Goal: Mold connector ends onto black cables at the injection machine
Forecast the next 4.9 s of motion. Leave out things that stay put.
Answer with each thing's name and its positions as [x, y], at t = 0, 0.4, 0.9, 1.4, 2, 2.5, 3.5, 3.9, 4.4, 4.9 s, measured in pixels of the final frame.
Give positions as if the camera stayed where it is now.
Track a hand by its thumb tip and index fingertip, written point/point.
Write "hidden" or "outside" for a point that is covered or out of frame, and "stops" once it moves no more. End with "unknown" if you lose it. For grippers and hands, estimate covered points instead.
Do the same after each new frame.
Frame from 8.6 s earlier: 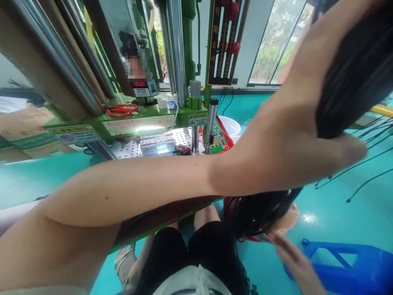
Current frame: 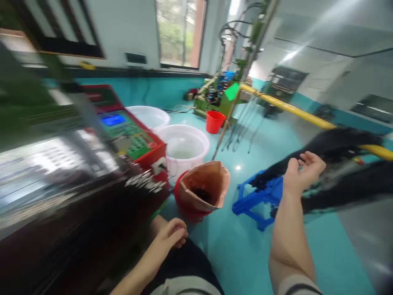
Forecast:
large bundle of black cables with bare metal plugs: [68, 242] [68, 242] outside outside outside outside outside outside outside outside
small bunch of black cables with metal plugs: hidden hidden hidden hidden hidden hidden hidden hidden [30, 237] [53, 231]
left hand: [187, 229]/[187, 231] outside outside unknown

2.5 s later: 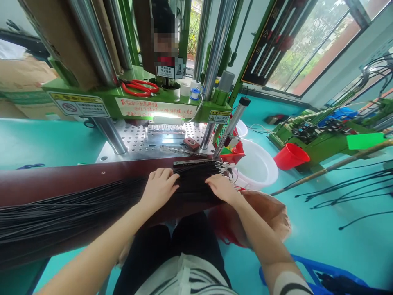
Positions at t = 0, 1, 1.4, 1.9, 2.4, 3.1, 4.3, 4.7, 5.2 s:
large bundle of black cables with bare metal plugs: [117, 205] [128, 207] [138, 204] [117, 206] stops
small bunch of black cables with metal plugs: hidden hidden hidden [189, 171] [187, 174] [193, 204] [212, 187] [209, 194] [194, 206]
left hand: [177, 184]/[178, 178] [176, 178]/[172, 174] [173, 170]/[168, 172] [172, 185]/[168, 185] [170, 177]/[174, 177] unknown
right hand: [212, 182]/[207, 183] [227, 176]/[227, 179] [214, 184]/[211, 187] [211, 159]/[205, 151] [213, 165]/[205, 165] [188, 187]/[176, 194] [235, 159]/[238, 166] [221, 157]/[210, 151] [192, 163]/[182, 165]

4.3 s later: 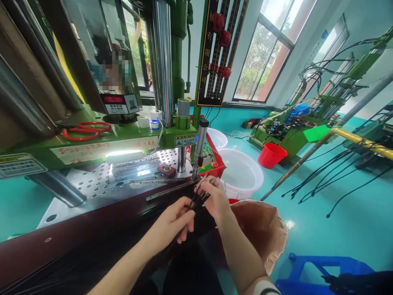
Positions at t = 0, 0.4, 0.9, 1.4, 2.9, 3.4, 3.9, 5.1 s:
small bunch of black cables with metal plugs: [183, 223] [184, 230] [168, 252] [138, 260] [156, 254] [155, 252] [151, 255] [156, 254]
slotted metal fixture bar: [150, 184] [150, 184] [150, 184] [154, 181] [167, 194] [165, 195] [167, 194] [163, 198]
left hand: [193, 209]/[192, 216] [197, 212]/[198, 224] [181, 217]/[177, 224] [145, 217]/[149, 222] [171, 213]/[166, 220] [169, 213]/[164, 221] [154, 208]/[155, 210] [157, 210]/[154, 221]
right hand: [204, 183]/[210, 188] [188, 185]/[177, 181] [160, 197]/[151, 202] [174, 185]/[173, 184] [178, 208]/[173, 200] [177, 209]/[172, 201] [179, 207]/[174, 201] [177, 212]/[172, 204]

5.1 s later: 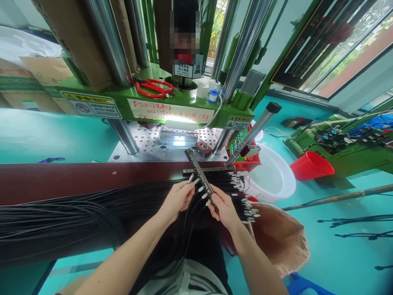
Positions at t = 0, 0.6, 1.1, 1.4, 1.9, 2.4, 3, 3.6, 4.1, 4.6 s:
small bunch of black cables with metal plugs: [189, 223] [187, 223] [186, 222] [186, 222] [184, 225] [182, 225] [189, 212] [190, 164] [183, 161] [183, 165]
slotted metal fixture bar: [201, 175] [199, 176] [198, 176] [197, 177] [194, 178] [192, 180] [191, 168] hidden hidden hidden
left hand: [195, 184]/[191, 193] [193, 183]/[186, 194] [188, 177]/[186, 190] [191, 179]/[179, 195] [185, 176]/[178, 194] [183, 176]/[170, 194] [183, 173]/[188, 181] [195, 158]/[197, 163] [191, 143]/[192, 147] [181, 145]/[179, 148]
right hand: [212, 194]/[206, 184] [211, 194]/[205, 184] [210, 193]/[204, 184] [211, 195]/[204, 186] [208, 196]/[202, 186] [208, 197]/[200, 187] [220, 180]/[205, 171] unknown

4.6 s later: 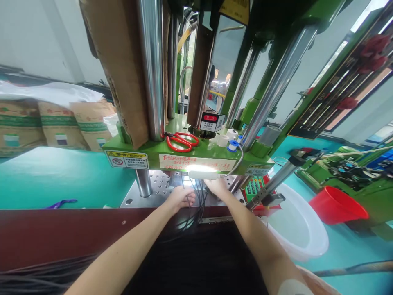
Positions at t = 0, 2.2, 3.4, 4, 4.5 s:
left hand: [196, 188]/[193, 191] [195, 176]/[195, 176] [188, 179]/[187, 176] [194, 208]/[196, 195] [190, 240]/[196, 221]
right hand: [205, 178]/[206, 181] [199, 173]/[197, 175] [201, 178]/[201, 179] [197, 175]/[197, 174] unknown

